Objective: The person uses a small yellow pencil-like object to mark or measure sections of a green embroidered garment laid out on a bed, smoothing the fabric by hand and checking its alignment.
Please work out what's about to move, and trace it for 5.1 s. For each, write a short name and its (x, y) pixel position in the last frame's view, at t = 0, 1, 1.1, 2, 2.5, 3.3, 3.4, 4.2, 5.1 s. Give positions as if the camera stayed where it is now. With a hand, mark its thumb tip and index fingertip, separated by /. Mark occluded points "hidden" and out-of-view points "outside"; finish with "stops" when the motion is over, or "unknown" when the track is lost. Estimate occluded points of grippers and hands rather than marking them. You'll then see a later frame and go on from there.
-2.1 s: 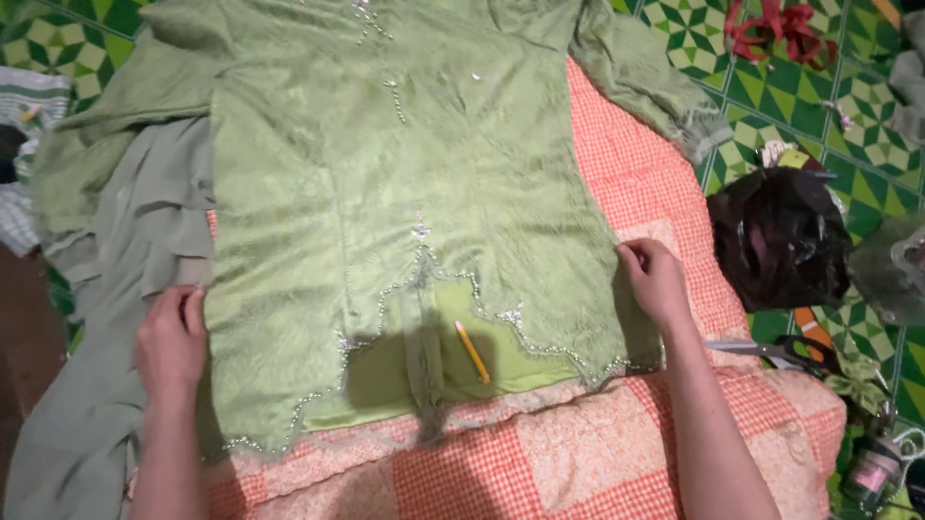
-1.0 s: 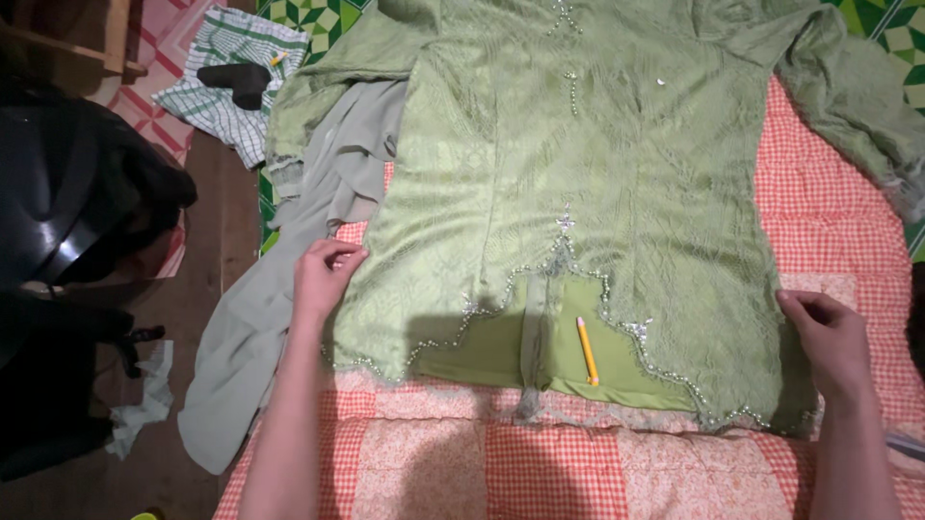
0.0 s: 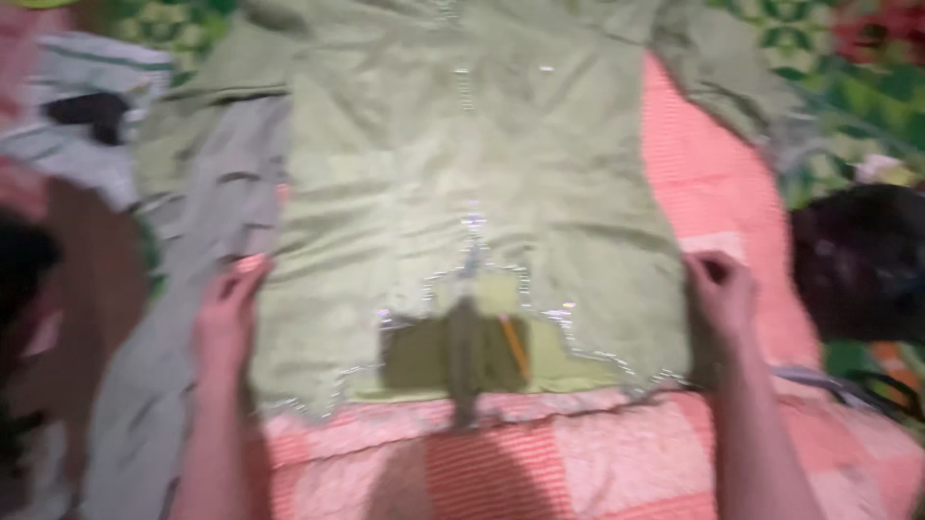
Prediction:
left hand: (250, 292)/(263, 262) (261, 283)/(264, 255) (257, 286)/(258, 254) (249, 291)/(243, 287) (263, 287)/(252, 282) (260, 286)/(254, 284) (250, 285)/(245, 283) (250, 283)/(235, 277) (248, 289)/(234, 282)

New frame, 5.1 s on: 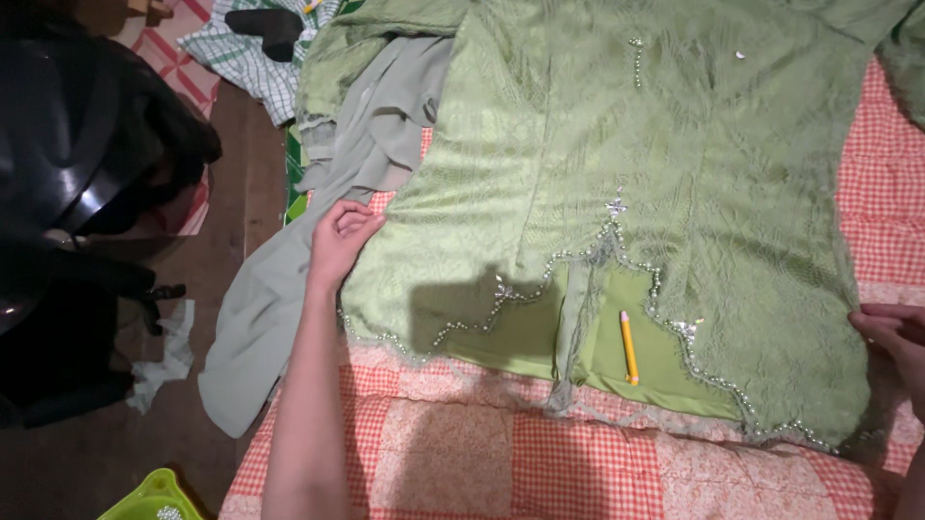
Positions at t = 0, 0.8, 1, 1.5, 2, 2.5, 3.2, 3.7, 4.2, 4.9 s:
left hand: (380, 220)/(369, 211) (476, 277)/(417, 243) (477, 284)/(417, 253) (473, 282)/(416, 254) (470, 279)/(411, 252) (464, 277)/(409, 253) (465, 278)/(409, 257) (472, 277)/(408, 256) (459, 272)/(391, 264) (429, 274)/(372, 285)

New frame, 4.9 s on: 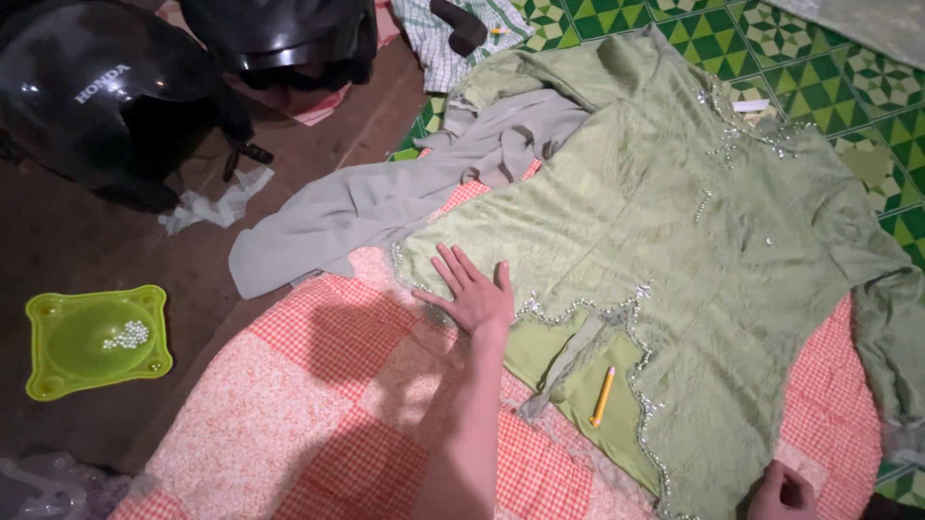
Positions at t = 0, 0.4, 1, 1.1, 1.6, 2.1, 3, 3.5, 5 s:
left hand: (503, 263)/(449, 247) (503, 262)/(453, 242) (533, 282)/(495, 237) (531, 286)/(495, 241) (533, 287)/(498, 241) (534, 279)/(495, 237) (541, 269)/(495, 232) (540, 268)/(494, 232) (544, 246)/(494, 219)
right hand: (777, 450)/(778, 460) (774, 454)/(773, 459) (787, 465)/(785, 470) (797, 467)/(796, 472) (543, 302)/(558, 274) unknown

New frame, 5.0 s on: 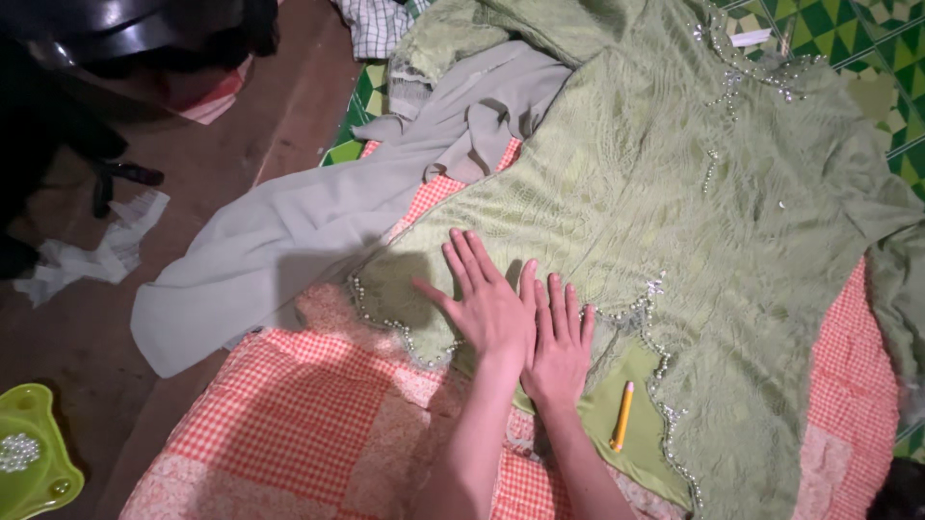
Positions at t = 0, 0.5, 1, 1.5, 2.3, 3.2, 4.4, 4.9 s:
left hand: (529, 261)/(464, 233) (524, 265)/(461, 237) (524, 273)/(458, 237) (522, 275)/(465, 237) (529, 275)/(474, 236) (536, 274)/(484, 241) (536, 283)/(482, 245) (532, 273)/(477, 235)

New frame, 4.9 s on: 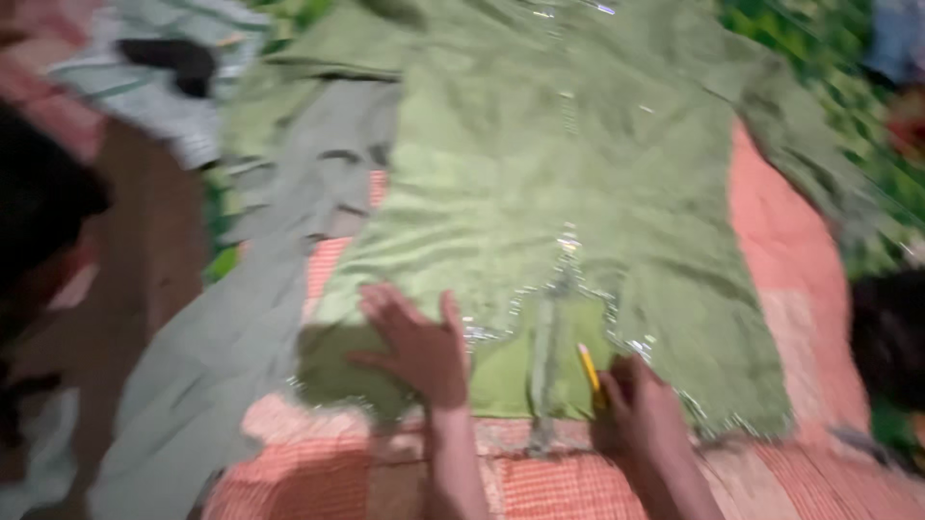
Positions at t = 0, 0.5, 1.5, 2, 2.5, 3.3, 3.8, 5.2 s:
yellow marking pencil: (590, 371) (621, 355) (457, 285) (446, 293) (439, 298) (450, 296) (462, 289) (441, 282)
left hand: (445, 291)/(378, 281) (440, 296)/(370, 290) (437, 292)/(361, 284) (443, 323)/(376, 288) (446, 320)/(374, 287) (443, 318)/(371, 291) (460, 319)/(370, 295) (436, 319)/(366, 292)
right hand: (603, 377)/(615, 372) (620, 364)/(613, 356) (454, 293)/(449, 262) (445, 292)/(441, 263) (439, 305)/(440, 260) (446, 303)/(458, 251) (455, 298)/(448, 282) (441, 288)/(447, 249)

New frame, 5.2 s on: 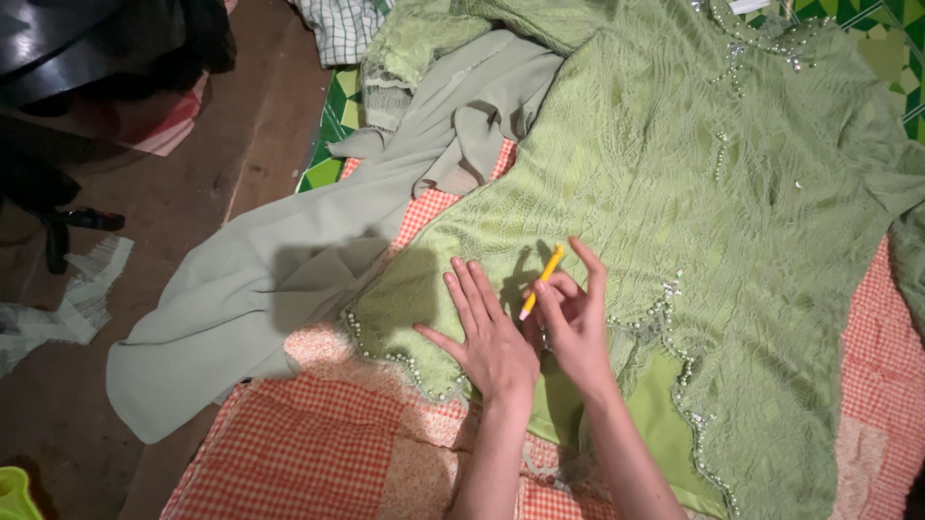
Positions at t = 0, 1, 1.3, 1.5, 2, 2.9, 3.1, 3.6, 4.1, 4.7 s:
yellow marking pencil: (542, 282) (526, 281) (526, 279) (556, 285) (580, 305) (592, 314) (582, 315) (581, 314) (574, 305) (551, 284)
left hand: (514, 315)/(464, 261) (510, 324)/(466, 263) (511, 326)/(467, 267) (530, 314)/(476, 256) (557, 300)/(550, 281) (459, 276)/(418, 241) (534, 294)/(483, 254) (536, 304)/(477, 261) (536, 307)/(466, 260) (532, 304)/(468, 259)
right hand: (543, 288)/(564, 252) (522, 286)/(517, 276) (522, 284)/(517, 274) (562, 286)/(554, 281) (592, 313)/(586, 315) (590, 321)/(584, 303) (585, 319)/(585, 312) (584, 320)/(579, 306) (583, 311)/(573, 298) (558, 288)/(552, 277)

